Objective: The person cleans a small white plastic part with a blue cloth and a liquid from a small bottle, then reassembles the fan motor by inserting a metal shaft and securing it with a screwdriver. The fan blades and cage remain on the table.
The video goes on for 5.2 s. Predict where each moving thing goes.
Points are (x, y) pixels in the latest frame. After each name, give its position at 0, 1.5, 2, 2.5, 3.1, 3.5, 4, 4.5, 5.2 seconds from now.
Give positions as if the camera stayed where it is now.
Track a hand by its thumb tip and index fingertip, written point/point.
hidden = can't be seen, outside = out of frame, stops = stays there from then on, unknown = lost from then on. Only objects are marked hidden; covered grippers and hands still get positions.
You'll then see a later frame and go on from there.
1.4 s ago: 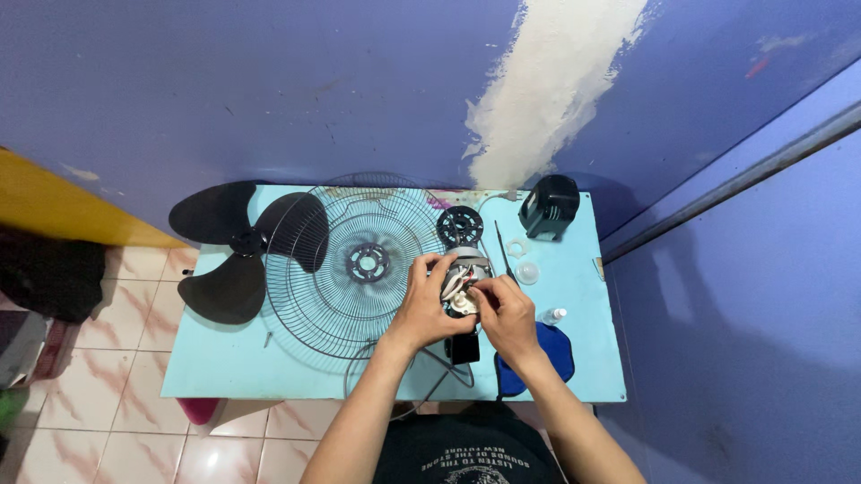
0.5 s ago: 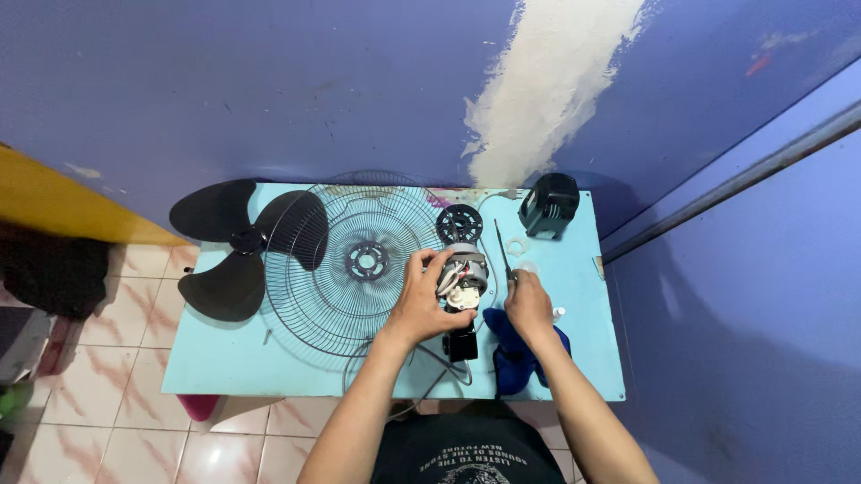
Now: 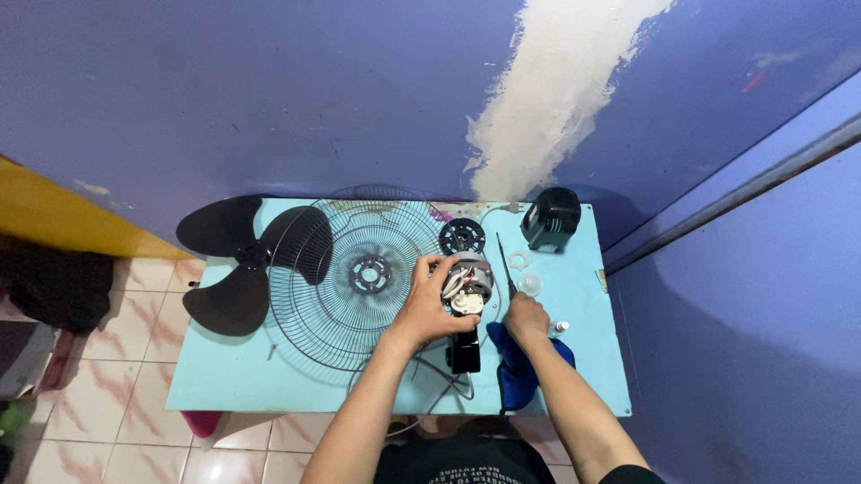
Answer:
red-handled screwdriver: (511, 285) (539, 364) (518, 374) (500, 378) (498, 377) (494, 379) (482, 375) (489, 381) (489, 382)
blue cloth: (526, 366) (550, 407) stops
right hand: (516, 307)/(521, 303) (545, 386)/(576, 375) (516, 397)/(547, 390) (502, 416)/(517, 441) (502, 430)/(513, 421) (489, 428)/(510, 448) (490, 442)/(505, 441) (481, 437)/(503, 452) (483, 444)/(504, 452)

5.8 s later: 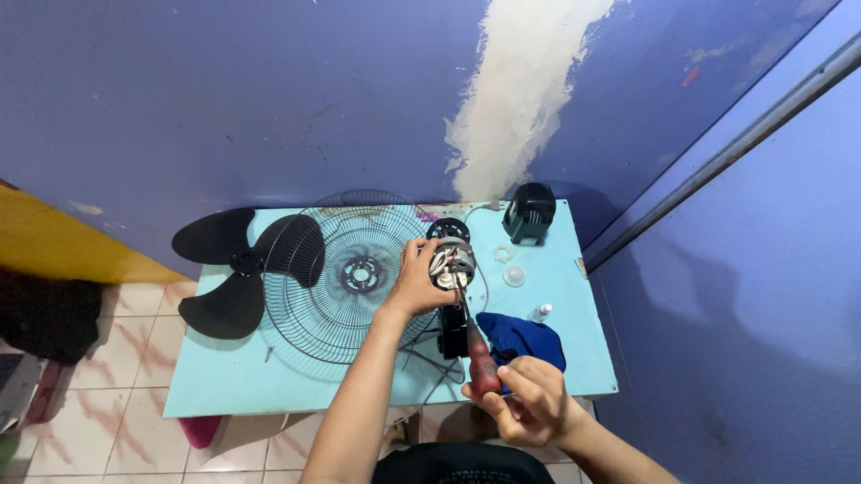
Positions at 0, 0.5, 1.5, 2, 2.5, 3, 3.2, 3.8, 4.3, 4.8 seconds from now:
right hand: (466, 388)/(482, 396) (481, 391)/(498, 397) (480, 394)/(495, 401) (467, 386)/(487, 394) (478, 391)/(490, 397) (465, 385)/(486, 394) (474, 388)/(490, 399) (474, 398)/(492, 405) (477, 397)/(499, 409) (484, 400)/(501, 411)

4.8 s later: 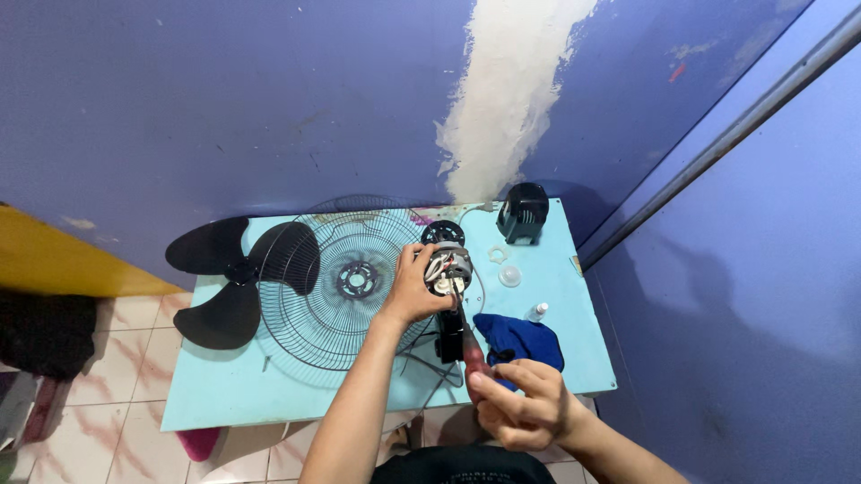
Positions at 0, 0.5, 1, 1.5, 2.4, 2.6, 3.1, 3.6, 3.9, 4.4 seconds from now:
red-handled screwdriver: (468, 339) (471, 340) (465, 339) (470, 339) (465, 337) (466, 335) (468, 329) (470, 329) (471, 329) (506, 321)
right hand: (480, 398)/(497, 408) (468, 392)/(487, 401) (472, 402)/(491, 406) (458, 394)/(484, 402) (473, 384)/(484, 394) (472, 387)/(488, 395) (479, 374)/(492, 382) (468, 373)/(487, 380) (466, 371)/(490, 379) (519, 356)/(546, 357)

